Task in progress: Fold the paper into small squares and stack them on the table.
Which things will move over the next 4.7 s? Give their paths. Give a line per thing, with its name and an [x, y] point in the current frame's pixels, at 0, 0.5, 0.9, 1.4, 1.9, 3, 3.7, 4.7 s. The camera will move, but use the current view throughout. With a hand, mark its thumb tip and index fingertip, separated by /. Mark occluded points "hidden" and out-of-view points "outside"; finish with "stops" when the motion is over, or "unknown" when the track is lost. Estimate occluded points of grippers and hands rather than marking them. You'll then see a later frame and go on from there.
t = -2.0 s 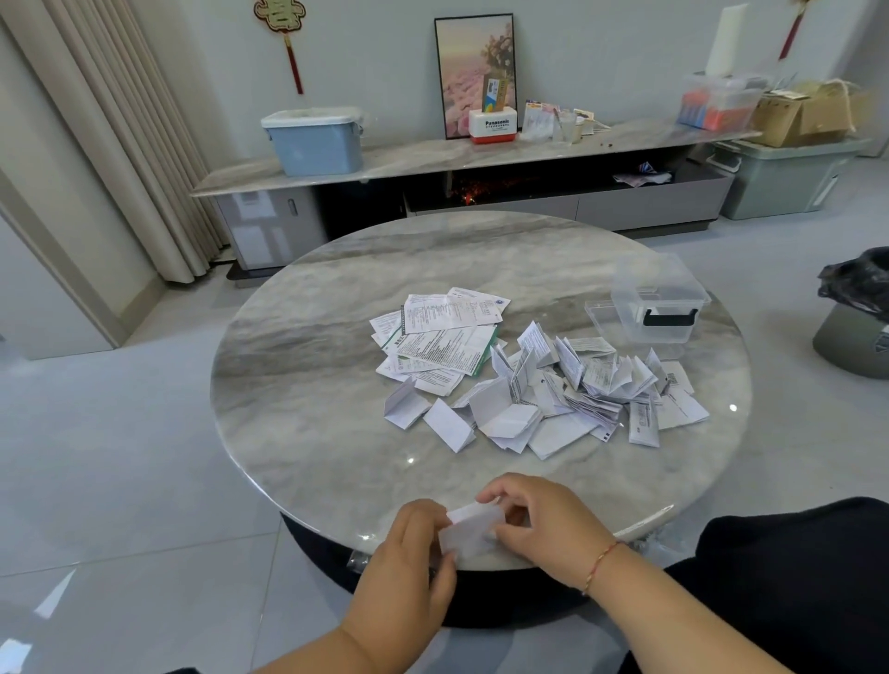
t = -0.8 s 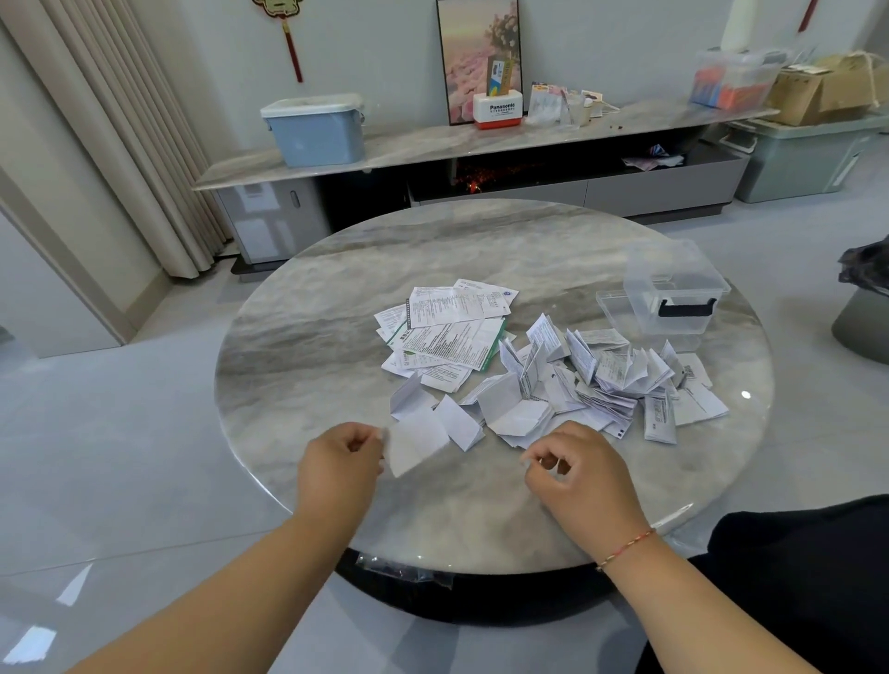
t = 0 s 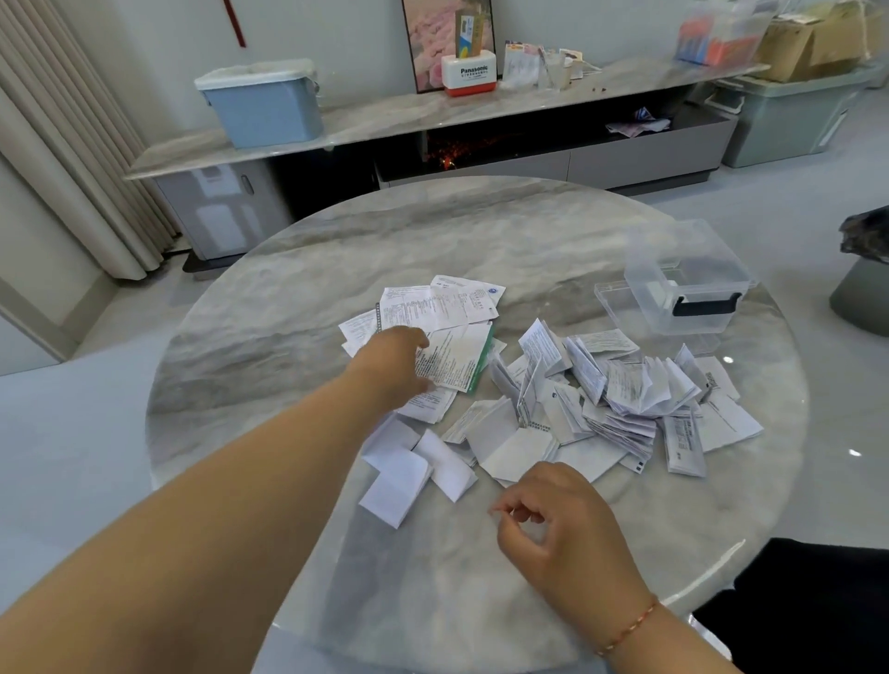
green-edged leaflet: [451, 356] [452, 357] [413, 304] [490, 586] [496, 579] [496, 605] [489, 624] [350, 487]
left hand: [432, 380]/[424, 341] [413, 338]/[414, 347] [364, 325]/[361, 337] outside/[470, 638] [465, 638]/[449, 570] outside/[497, 651] [475, 667]/[468, 649] [352, 386]/[347, 384]
right hand: [503, 516]/[493, 521] [503, 508]/[495, 514] [520, 520]/[507, 525] [535, 599]/[534, 604] [526, 575]/[551, 494] [484, 671]/[509, 559] [491, 619]/[489, 603] [508, 547]/[501, 560]

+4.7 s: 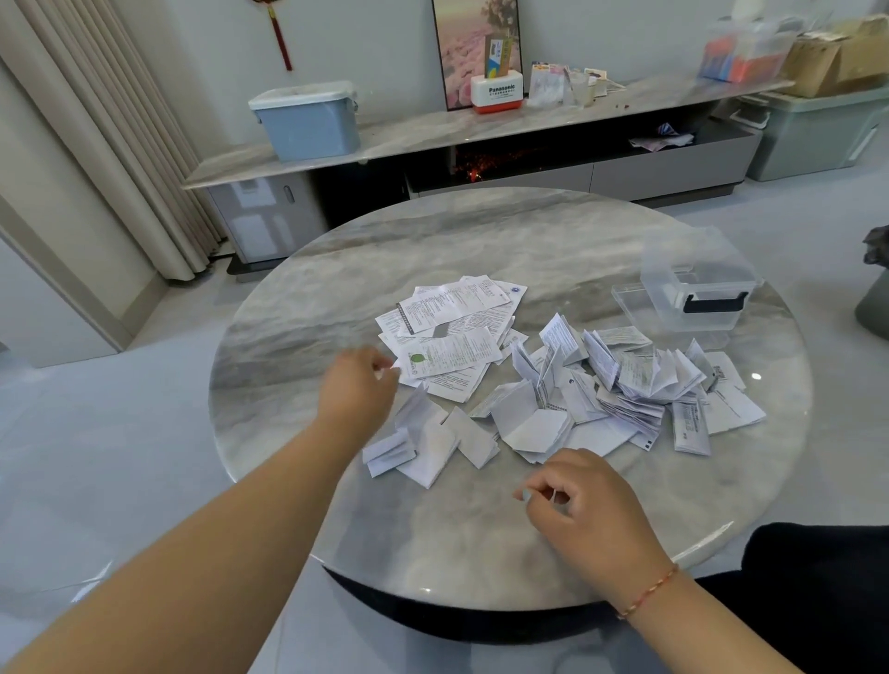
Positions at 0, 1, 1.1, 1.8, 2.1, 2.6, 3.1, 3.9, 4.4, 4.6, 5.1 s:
leaflet with green logo: [451, 353] [530, 462] [524, 479] [531, 554] [532, 541] [541, 540] [497, 497] [426, 458] stops
white printed leaflet: [456, 303] [456, 303] [456, 303] [456, 303] [456, 303] [456, 303] [456, 303] [456, 303] [462, 292] [463, 273] [555, 411]
left hand: [391, 365]/[386, 365] [477, 472]/[495, 466] [471, 508]/[489, 467] [518, 598]/[520, 589] [510, 531]/[515, 510] [516, 557]/[523, 558] [469, 487]/[475, 509] [414, 323]/[398, 312] [410, 312]/[415, 314] [429, 281]/[431, 293] [491, 458]/[496, 463]
right hand: [526, 495]/[519, 509] [528, 485]/[532, 456] [532, 492]/[536, 489] [535, 544]/[534, 455] [538, 541]/[523, 519] [532, 527]/[528, 527] [524, 504]/[517, 515] [521, 479]/[503, 489] [517, 460]/[493, 432] [524, 460]/[492, 456] [591, 402]/[560, 394]

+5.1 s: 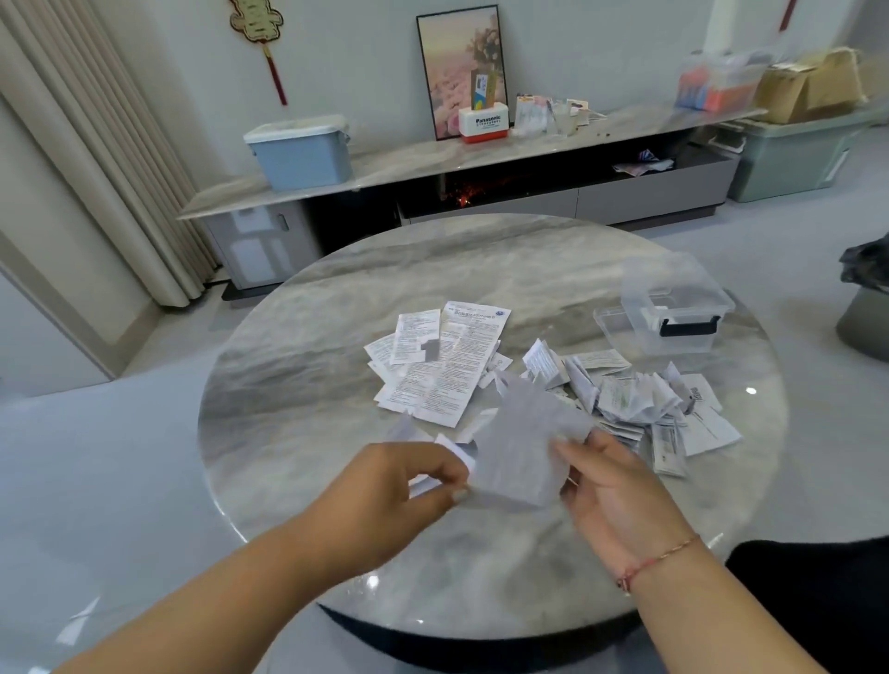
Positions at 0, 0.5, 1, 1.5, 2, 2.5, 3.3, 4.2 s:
white printed leaflet: [528, 442] [502, 531] [512, 577] [515, 583] [484, 570] [493, 580] [487, 561] [408, 450]
left hand: [467, 489]/[471, 494] [467, 549]/[475, 547] [534, 671]/[525, 590] [479, 629]/[506, 609] [454, 582]/[437, 579] [487, 626]/[487, 617] [476, 569]/[483, 571] [411, 382]/[392, 403]
right hand: [560, 433]/[536, 422] [524, 547]/[529, 547] [531, 580]/[547, 516] [557, 648]/[500, 582] [500, 562]/[495, 521] [531, 645]/[512, 562] [490, 564]/[487, 569] [513, 497]/[505, 508]

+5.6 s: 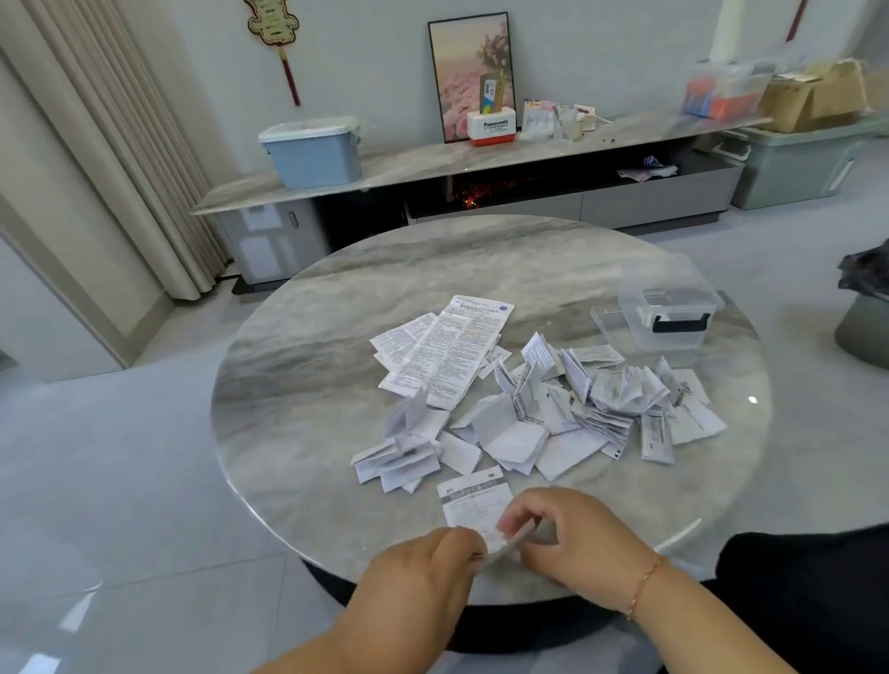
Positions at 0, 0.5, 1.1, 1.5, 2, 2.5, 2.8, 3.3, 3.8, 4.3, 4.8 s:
leaflet with dark header: [481, 514] [485, 509] [490, 538] [494, 556] [487, 531] [341, 395] [358, 419] stops
long leaflet with blue logo: [449, 350] [449, 350] [449, 350] [449, 350] [449, 350] [449, 350] [449, 350] [451, 348] [437, 342] [456, 394] [487, 564]
left hand: [470, 567]/[477, 557] [496, 620]/[487, 535] [473, 539]/[473, 504] [488, 617]/[479, 559] [477, 521]/[475, 546] [314, 401]/[328, 408] [337, 425]/[335, 435] [410, 378]/[378, 376] [390, 335]/[386, 331] [403, 405]/[411, 407] [420, 564]/[434, 592]
right hand: [515, 548]/[500, 531] [492, 515]/[497, 453] [510, 540]/[504, 508] [490, 549]/[489, 510] [496, 526]/[495, 533] [519, 488]/[521, 500] [508, 491]/[510, 503] [499, 483]/[498, 491] [502, 475]/[503, 488] [515, 478]/[536, 402] [528, 557]/[535, 542]

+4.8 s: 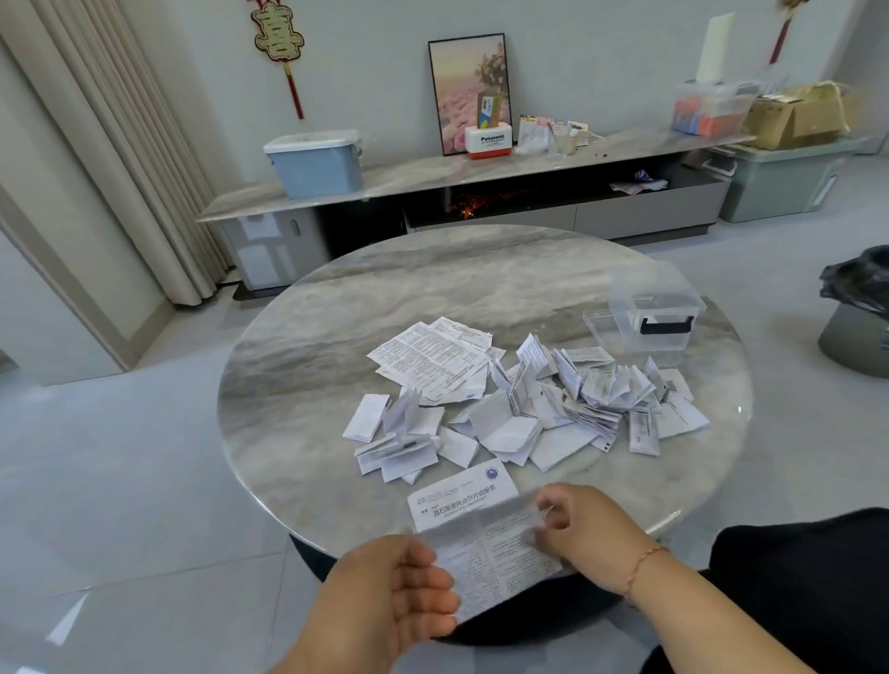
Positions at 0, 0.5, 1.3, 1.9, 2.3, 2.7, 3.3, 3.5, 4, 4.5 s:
long leaflet with blue logo: [483, 542] [481, 537] [485, 534] [478, 539] [480, 536] [333, 405] [337, 423] stops
densely printed leaflet: [438, 356] [438, 356] [438, 356] [438, 356] [438, 356] [438, 356] [438, 356] [438, 354] [442, 340] [499, 457]
left hand: [421, 542]/[434, 566] [441, 620]/[460, 567] [474, 579]/[479, 566] [479, 601]/[470, 544] [458, 518]/[457, 534] [302, 398]/[312, 421] [361, 365]/[353, 360] [451, 369]/[424, 350] [409, 351]/[413, 355] [422, 515]/[461, 495]
right hand: [522, 540]/[529, 527] [509, 593]/[495, 487] [510, 581]/[499, 486] [487, 526]/[483, 481] [478, 516]/[476, 530] [505, 477]/[501, 495] [493, 490]/[487, 503] [486, 484]/[484, 499] [502, 473]/[494, 486] [523, 499]/[529, 419]

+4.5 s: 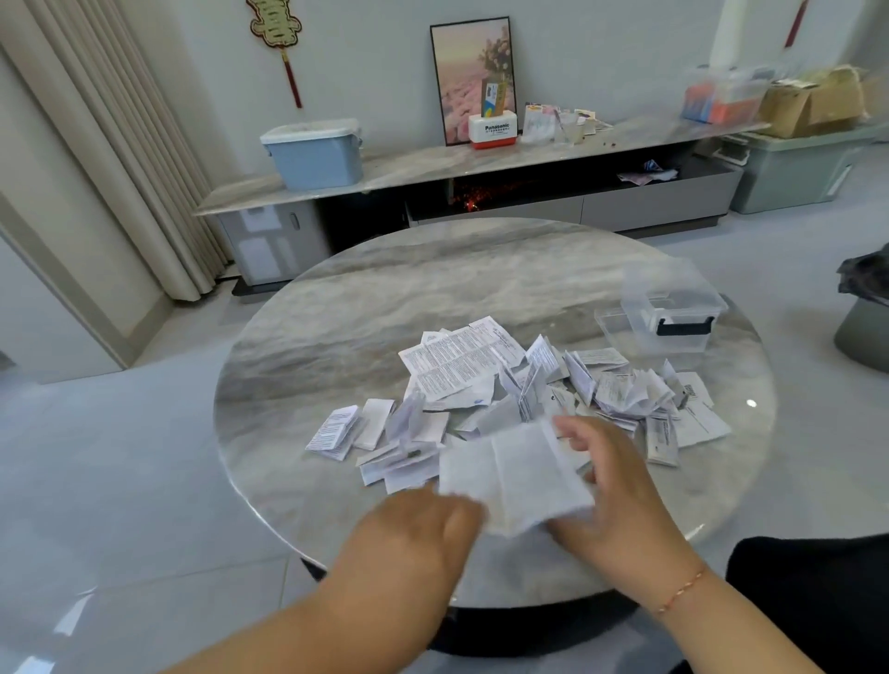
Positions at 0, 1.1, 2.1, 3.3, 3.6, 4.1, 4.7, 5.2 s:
densely printed leaflet: [513, 475] [486, 545] [501, 573] [347, 372] [354, 382] stops
two-column leaflet with blue logo: [461, 359] [461, 359] [461, 359] [461, 359] [461, 359] [473, 352] [488, 390] [483, 532]
left hand: [429, 540]/[471, 517] [456, 561]/[439, 538] [497, 614]/[487, 570] [316, 381]/[317, 368] [378, 359]/[368, 350] [421, 372]/[431, 369] [426, 399]/[419, 415] [447, 551]/[448, 510]
right hand: [537, 517]/[543, 432] [510, 550]/[500, 495] [510, 547]/[514, 552] [524, 496]/[524, 508] [514, 485]/[515, 501] [517, 480]/[517, 493] [510, 476]/[518, 406] [528, 568]/[505, 556]

